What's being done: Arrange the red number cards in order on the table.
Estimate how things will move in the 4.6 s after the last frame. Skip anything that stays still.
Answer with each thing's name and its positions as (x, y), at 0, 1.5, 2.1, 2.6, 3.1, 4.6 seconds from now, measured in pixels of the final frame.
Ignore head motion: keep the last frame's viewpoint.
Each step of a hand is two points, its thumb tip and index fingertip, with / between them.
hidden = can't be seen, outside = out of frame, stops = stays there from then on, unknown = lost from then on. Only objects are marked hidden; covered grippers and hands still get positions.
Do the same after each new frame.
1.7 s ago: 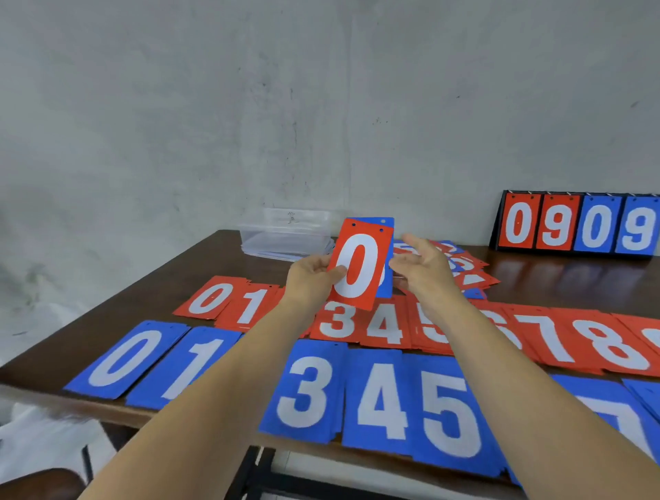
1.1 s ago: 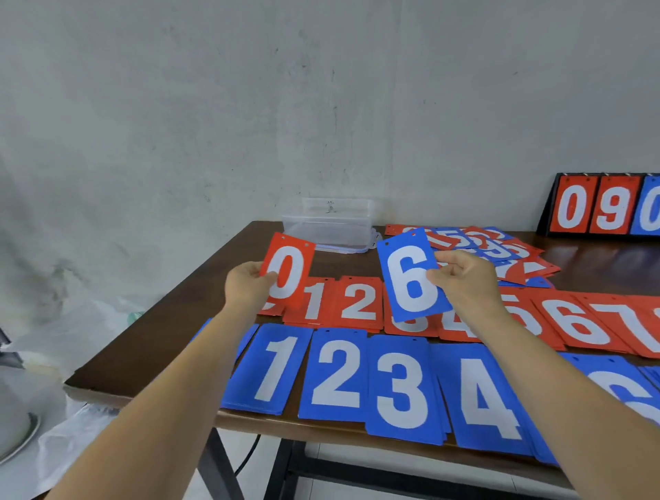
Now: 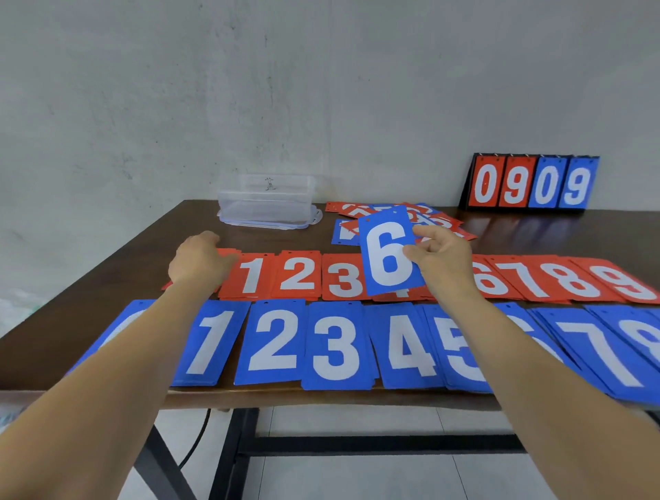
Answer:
blue 6 card: (390, 252) (499, 344) stops
red 7 card: hidden (375, 212) (375, 212) (375, 212) (387, 222) (396, 193)
blue 9 card: hidden (419, 223) (419, 223) (419, 223) (434, 222) (462, 198)
left hand: (231, 254)/(213, 237) (459, 282)/(430, 253) (397, 229)/(379, 216) (400, 233)/(368, 206) (397, 231)/(381, 227) (387, 207)/(372, 176)
right hand: (404, 246)/(412, 227) (538, 291)/(533, 274) (465, 233)/(474, 226) (411, 221)/(433, 210) (431, 228)/(450, 209) (476, 210)/(478, 208)

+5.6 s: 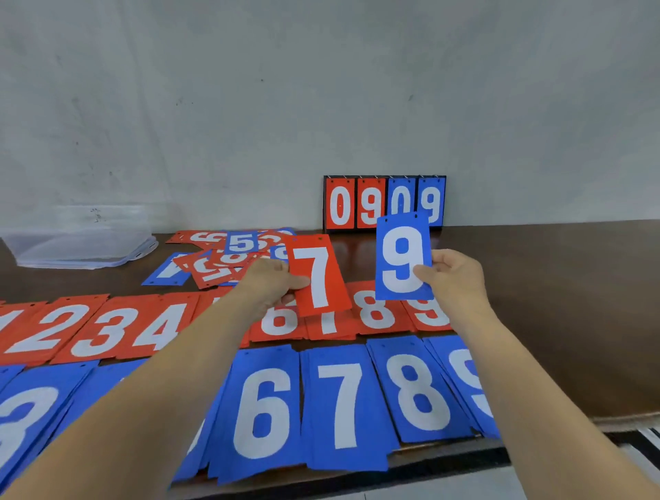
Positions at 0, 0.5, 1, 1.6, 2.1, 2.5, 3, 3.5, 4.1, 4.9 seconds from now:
red 7 card: (315, 274) (324, 297) (324, 312) stops
blue 9 card: (403, 257) (468, 306) (485, 360) (487, 371) stops
blue 5 card: (241, 243) (241, 243) (241, 243) (241, 243) (241, 243) (241, 243) (242, 240) (239, 243) (239, 243) (219, 216)
blue 6 card: (280, 253) (280, 253) (280, 253) (280, 253) (280, 253) (280, 253) (287, 257) (294, 256) (301, 241) (271, 224)
left hand: (306, 277)/(295, 280) (318, 295)/(305, 298) (315, 312)/(299, 292) (336, 305)/(313, 272) (234, 271)/(217, 241) (195, 256)/(182, 245) (251, 236)/(224, 248) (244, 246)/(222, 243) (238, 243)/(229, 238) (209, 222)/(200, 215)
right hand: (414, 261)/(421, 256) (484, 310)/(489, 303) (503, 361)/(503, 349) (458, 336)/(463, 310) (332, 254)/(344, 233) (272, 252)/(299, 245) (277, 259)/(313, 243) (283, 262)/(313, 251) (298, 250)/(312, 245) (291, 221)/(290, 219)

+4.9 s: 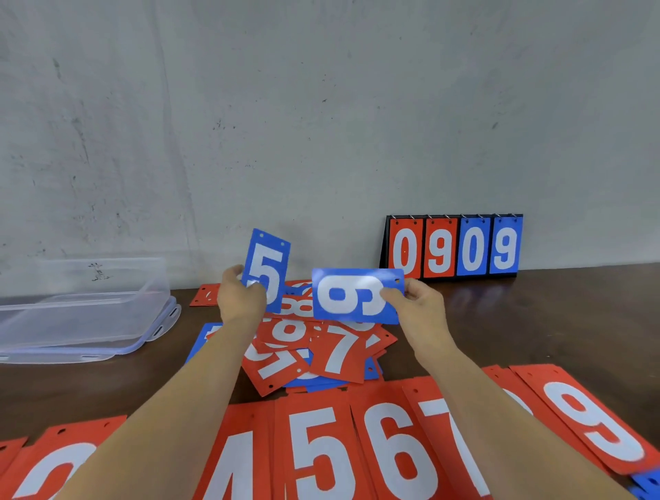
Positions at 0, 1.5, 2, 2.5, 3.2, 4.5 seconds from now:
blue 5 card: (265, 271) (343, 437) outside outside outside outside
blue 6 card: (357, 295) (563, 459) outside outside outside outside
left hand: (256, 283)/(242, 272) outside outside outside outside (304, 354)/(274, 323)
right hand: (384, 290)/(385, 289) outside outside outside outside (370, 340)/(388, 322)

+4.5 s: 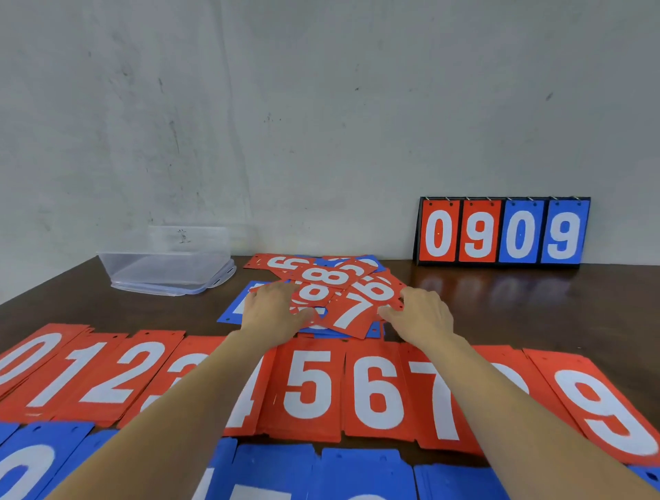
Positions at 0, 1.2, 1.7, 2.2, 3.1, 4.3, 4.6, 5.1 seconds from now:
red 8 card: (325, 276) (322, 273) (310, 256) (308, 267) (264, 276) (536, 353) (514, 379) (512, 394)
red 6 card: (373, 290) (366, 284) (397, 285) (390, 258) (302, 291) (370, 356) (376, 374) (371, 388)
left hand: (315, 307)/(296, 281) (314, 274)/(292, 244) (297, 260)/(287, 254) (300, 253)/(297, 251) (283, 271)/(289, 277) (355, 342)/(345, 349) (358, 361)/(340, 367) (362, 375)/(335, 370)
right hand: (375, 303)/(400, 292) (367, 291)/(383, 270) (392, 301)/(421, 281) (404, 264)/(403, 264) (324, 293)/(334, 287) (560, 354)/(567, 354) (531, 380)/(538, 377) (528, 385)/(546, 375)

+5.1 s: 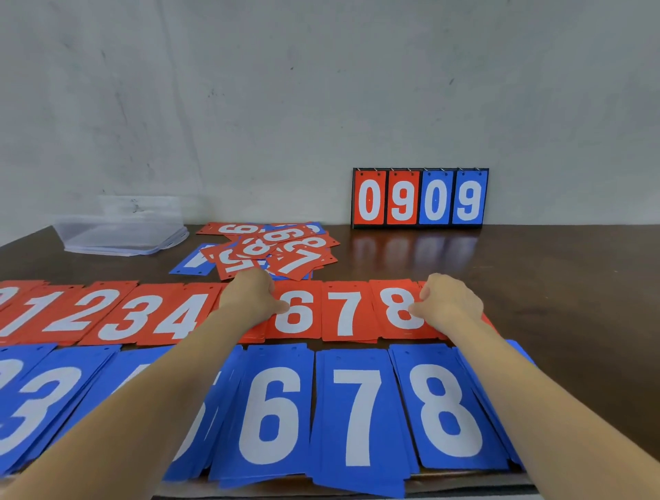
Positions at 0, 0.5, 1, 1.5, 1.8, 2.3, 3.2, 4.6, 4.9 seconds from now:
red 8 card: (255, 248) (255, 248) (255, 248) (256, 248) (252, 247) (227, 230) (274, 225) (425, 279) (408, 289)
red 7 card: (298, 262) (298, 262) (298, 262) (300, 262) (314, 257) (320, 246) (312, 228) (346, 281) (334, 298)
left hand: (289, 303)/(268, 301) (271, 280)/(256, 261) (230, 255)/(218, 247) (264, 249)/(230, 245) (254, 249)/(231, 244) (215, 238)/(215, 244) (257, 247)/(261, 248) (330, 274)/(320, 263) (315, 290)/(308, 282)
right hand: (412, 301)/(425, 293) (381, 273)/(392, 264) (319, 248)/(340, 244) (286, 262)/(325, 237) (309, 256)/(332, 216) (322, 235)/(343, 215) (331, 216)/(333, 232) (444, 267)/(445, 262) (423, 279)/(428, 279)

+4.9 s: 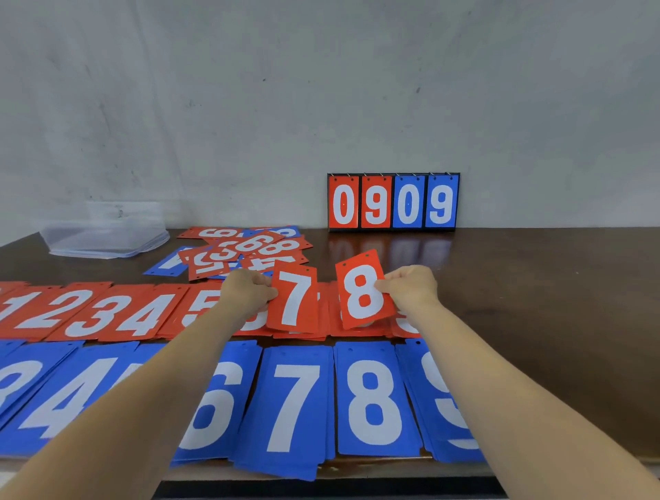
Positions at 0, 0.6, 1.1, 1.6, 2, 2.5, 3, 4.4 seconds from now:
red 8 card: (363, 290) (357, 309) (362, 306) stops
red 7 card: (293, 298) (302, 311) stops
red 6 card: (253, 243) (253, 243) (253, 243) (253, 243) (253, 243) (258, 242) (251, 236) (252, 260)
red 8 card: (279, 247) (279, 247) (279, 247) (279, 247) (279, 247) (281, 246) (277, 243) (324, 246)
left hand: (272, 291)/(268, 283) (284, 296)/(274, 283) (272, 286)/(260, 267) (211, 263)/(203, 250) (226, 248)/(219, 240) (260, 245)/(240, 228) (248, 243)/(235, 224) (241, 264)/(230, 265)
right hand: (375, 279)/(381, 280) (372, 297)/(382, 297) (366, 280)/(372, 284) (323, 253)/(324, 257) (293, 246)/(310, 245) (263, 248)/(301, 231) (275, 246)/(290, 229) (336, 231)/(335, 234)

